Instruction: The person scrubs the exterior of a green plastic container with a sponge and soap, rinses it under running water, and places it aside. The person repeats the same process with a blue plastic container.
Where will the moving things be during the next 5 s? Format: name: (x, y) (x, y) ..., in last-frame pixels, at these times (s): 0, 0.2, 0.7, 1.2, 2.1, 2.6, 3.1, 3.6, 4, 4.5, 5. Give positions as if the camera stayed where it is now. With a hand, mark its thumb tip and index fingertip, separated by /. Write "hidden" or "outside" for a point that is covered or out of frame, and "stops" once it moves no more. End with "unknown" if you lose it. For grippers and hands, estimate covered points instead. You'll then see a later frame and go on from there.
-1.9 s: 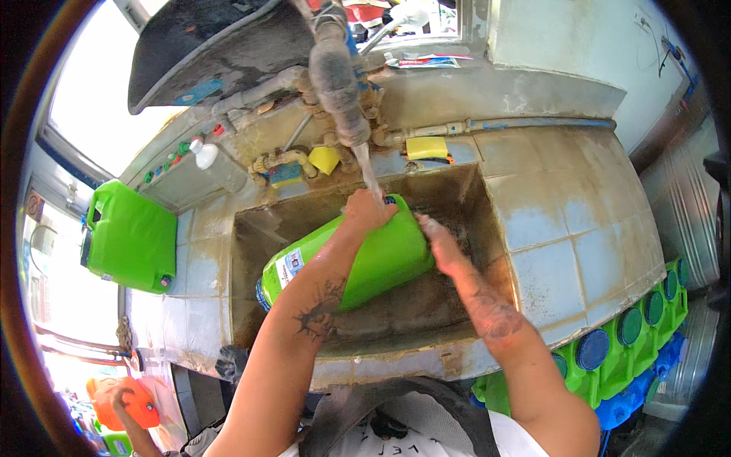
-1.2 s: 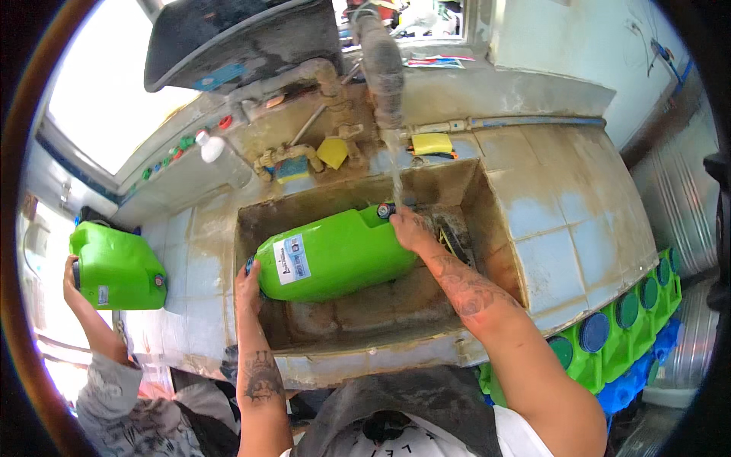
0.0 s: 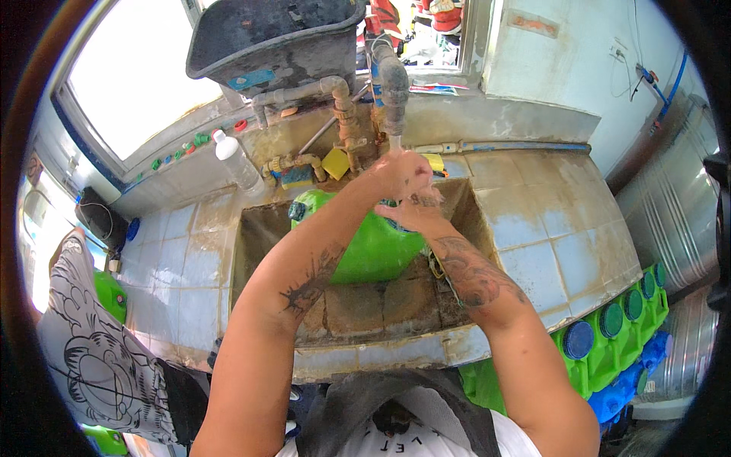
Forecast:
green plastic jug with white label: (368, 242) (380, 236) (393, 228) (395, 229) (309, 265) (319, 259) (325, 258) (328, 257) (356, 251) (348, 268) (342, 278)
round dark green screw lid: (402, 219) (433, 204) (459, 211) (465, 212) (347, 209) (334, 219) (389, 166) (480, 200) (507, 230) stops
left hand: (423, 182)/(420, 176) (417, 175)/(407, 176) (394, 159)/(387, 161) (406, 182)/(405, 169) (303, 228)/(305, 222) (297, 218)/(303, 217) (300, 217)/(304, 216) (317, 227)/(310, 222) (370, 212)/(359, 209) (359, 229)/(347, 230) (355, 234)/(345, 232)
right hand: (379, 212)/(397, 177) (410, 207)/(428, 175) (445, 209)/(465, 182) (448, 215)/(463, 183) (336, 261)/(348, 254) (341, 249)/(329, 213) (416, 138)/(389, 141) (469, 214)/(487, 179) (391, 263)/(383, 241) (382, 270)/(377, 262) (367, 267)/(357, 236)

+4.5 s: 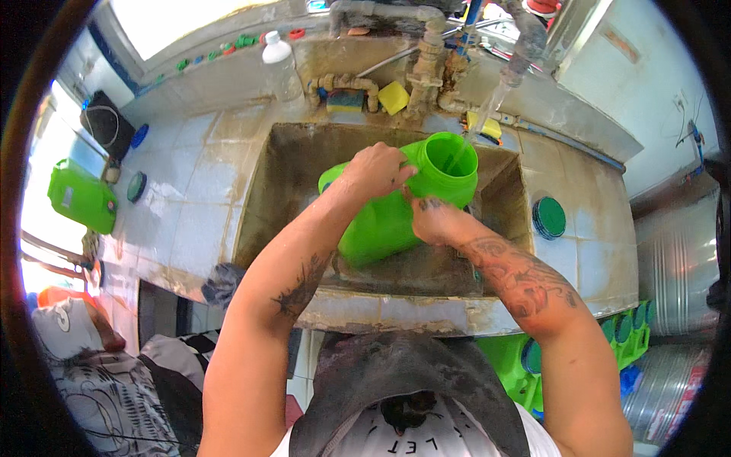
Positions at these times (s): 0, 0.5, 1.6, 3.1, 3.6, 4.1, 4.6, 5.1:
green plastic jug with white label: (388, 209) (379, 219) (398, 197) (412, 199) (403, 190) (404, 190) (360, 194) (352, 194)
white and teal toothbrush: (469, 259) (469, 259) (469, 259) (469, 259) (469, 259) (469, 259) (469, 259) (454, 258)
left hand: (412, 170)/(395, 168) (407, 174)/(392, 170) (410, 149)/(397, 141) (482, 138)/(475, 136) (341, 151)/(335, 143) (358, 173)/(359, 144) (326, 195)/(340, 159) (323, 202)/(337, 168)
right hand: (417, 220)/(412, 210) (406, 213)/(400, 178) (409, 171)/(411, 156) (443, 157)/(450, 159) (456, 131)/(450, 135) (451, 149)/(451, 143) (470, 236)/(473, 236) (460, 267)/(463, 265)

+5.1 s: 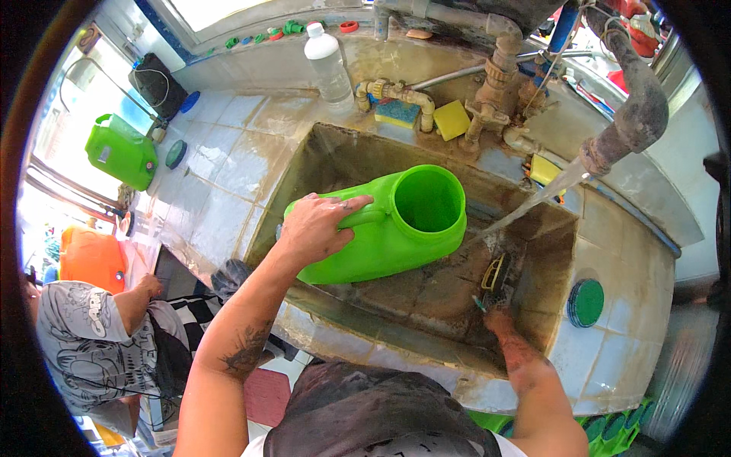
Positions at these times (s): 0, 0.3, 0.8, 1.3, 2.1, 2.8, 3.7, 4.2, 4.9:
green plastic jug with white label: (377, 232) (378, 232) (386, 254) (380, 251) (384, 250) (380, 257) (386, 249) (399, 247) (453, 248)
white and teal toothbrush: (481, 304) (466, 301) (329, 271) (348, 223) (373, 241) hidden (459, 292) (479, 264) (489, 344)
left hand: (343, 233)/(367, 198) (350, 230)/(371, 196) (361, 235)/(394, 211) (358, 236)/(388, 213) (359, 230)/(387, 209) (360, 228)/(387, 205) (360, 225)/(386, 201) (360, 226)/(388, 198) (462, 232)/(477, 196)
right hand: (486, 311)/(489, 310) (472, 307)/(466, 303) (438, 222)/(434, 217) (408, 165)/(409, 159) (410, 180)/(407, 170) (409, 219)/(411, 209) (458, 299)/(463, 283) (474, 270)/(472, 253) (536, 291)/(549, 271)

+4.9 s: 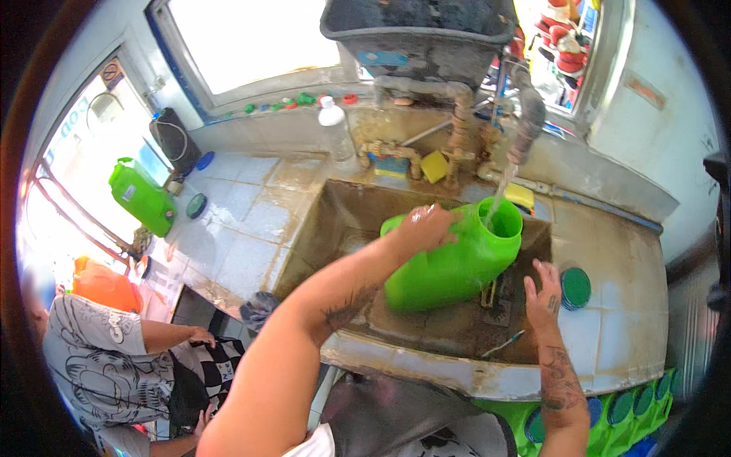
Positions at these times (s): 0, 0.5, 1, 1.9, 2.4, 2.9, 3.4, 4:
green plastic jug with white label: (451, 260) (430, 266) (407, 253) (401, 259) (395, 243) (377, 190) (377, 258) (491, 245)
left hand: (456, 246)/(464, 218) (354, 279)/(349, 274) (328, 244)/(338, 262) (316, 245)/(312, 257) (337, 202)/(318, 202) (391, 113)/(340, 72) (429, 242)/(396, 179) (555, 260)/(565, 216)
right hand: (525, 284)/(532, 265) (433, 231)/(429, 219) (489, 202)/(490, 195) (492, 239)/(495, 239) (492, 248)/(487, 247) (463, 259)/(455, 260) (462, 269)/(455, 270) (486, 294)/(478, 295)

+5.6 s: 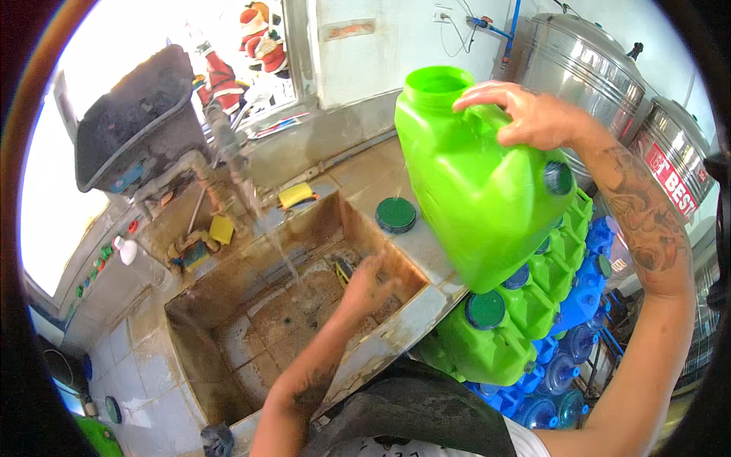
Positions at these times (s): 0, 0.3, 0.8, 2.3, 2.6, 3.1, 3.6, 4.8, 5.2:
green plastic jug with white label: (485, 183) (509, 167) (486, 165) (352, 277) (145, 332) (99, 335) (107, 358) stops
round dark green screw lid: (396, 215) (405, 208) (356, 163) (270, 228) (75, 285) (52, 290) stops
green jug with green lid: (480, 340) (480, 340) (480, 340) (480, 340) (480, 340) (480, 340) (480, 340) (441, 312) (380, 160)
green jug with blue lid: (528, 299) (528, 299) (528, 299) (528, 299) (528, 299) (528, 299) (528, 299) (528, 299) (596, 205)
left hand: (401, 283)/(384, 252) (422, 227)/(407, 193) (366, 134)/(365, 137) (380, 300)/(358, 268) (194, 358)/(110, 333) (77, 368)/(62, 350) (234, 322)/(232, 311) (511, 330)/(492, 291) (396, 75)/(372, 67)
right hand: (489, 128)/(463, 93) (542, 114)/(542, 108) (510, 103)/(518, 100) (405, 221)/(326, 185) (104, 285)/(87, 268) outside outside (544, 273)/(538, 248) (624, 167)/(609, 136)

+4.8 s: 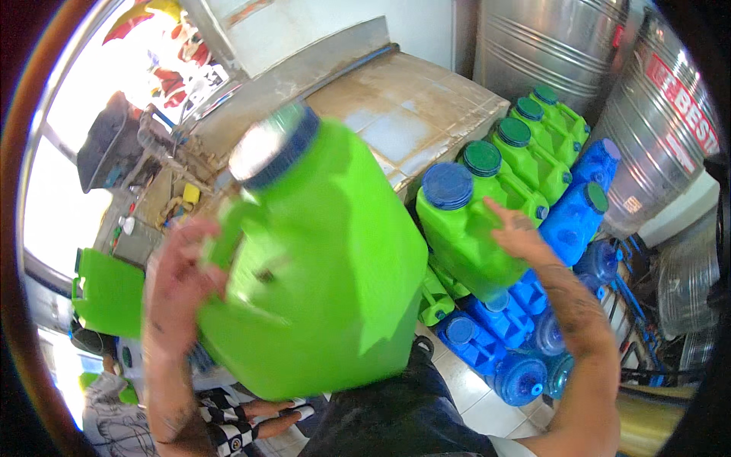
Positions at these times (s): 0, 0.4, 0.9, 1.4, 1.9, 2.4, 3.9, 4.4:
green jug with green lid: (308, 263) (265, 119) (272, 98) (265, 106) stops
green jug with blue lid: (471, 234) (465, 109) (336, 65) (308, 70) stops
green jug with green lid: (432, 299) (432, 299) (432, 299) (432, 299) (409, 288) (406, 315) (376, 46) (346, 41)
green jug with blue lid: hidden (443, 253) (443, 253) (443, 253) (443, 253) (453, 256) (485, 37) (388, 17)
left hand: (221, 277)/(218, 233) (219, 55)/(217, 53) (239, 40)/(238, 45) (257, 62)/(249, 65) (424, 294)/(422, 287) (394, 335)/(408, 325) outside outside/(334, 3)
right hand: (497, 230)/(487, 196) (529, 33)/outside (310, 16)/(303, 8) (351, 65)/(349, 55) (454, 366)/(453, 364) (454, 264)/(456, 250) (506, 9)/outside outside

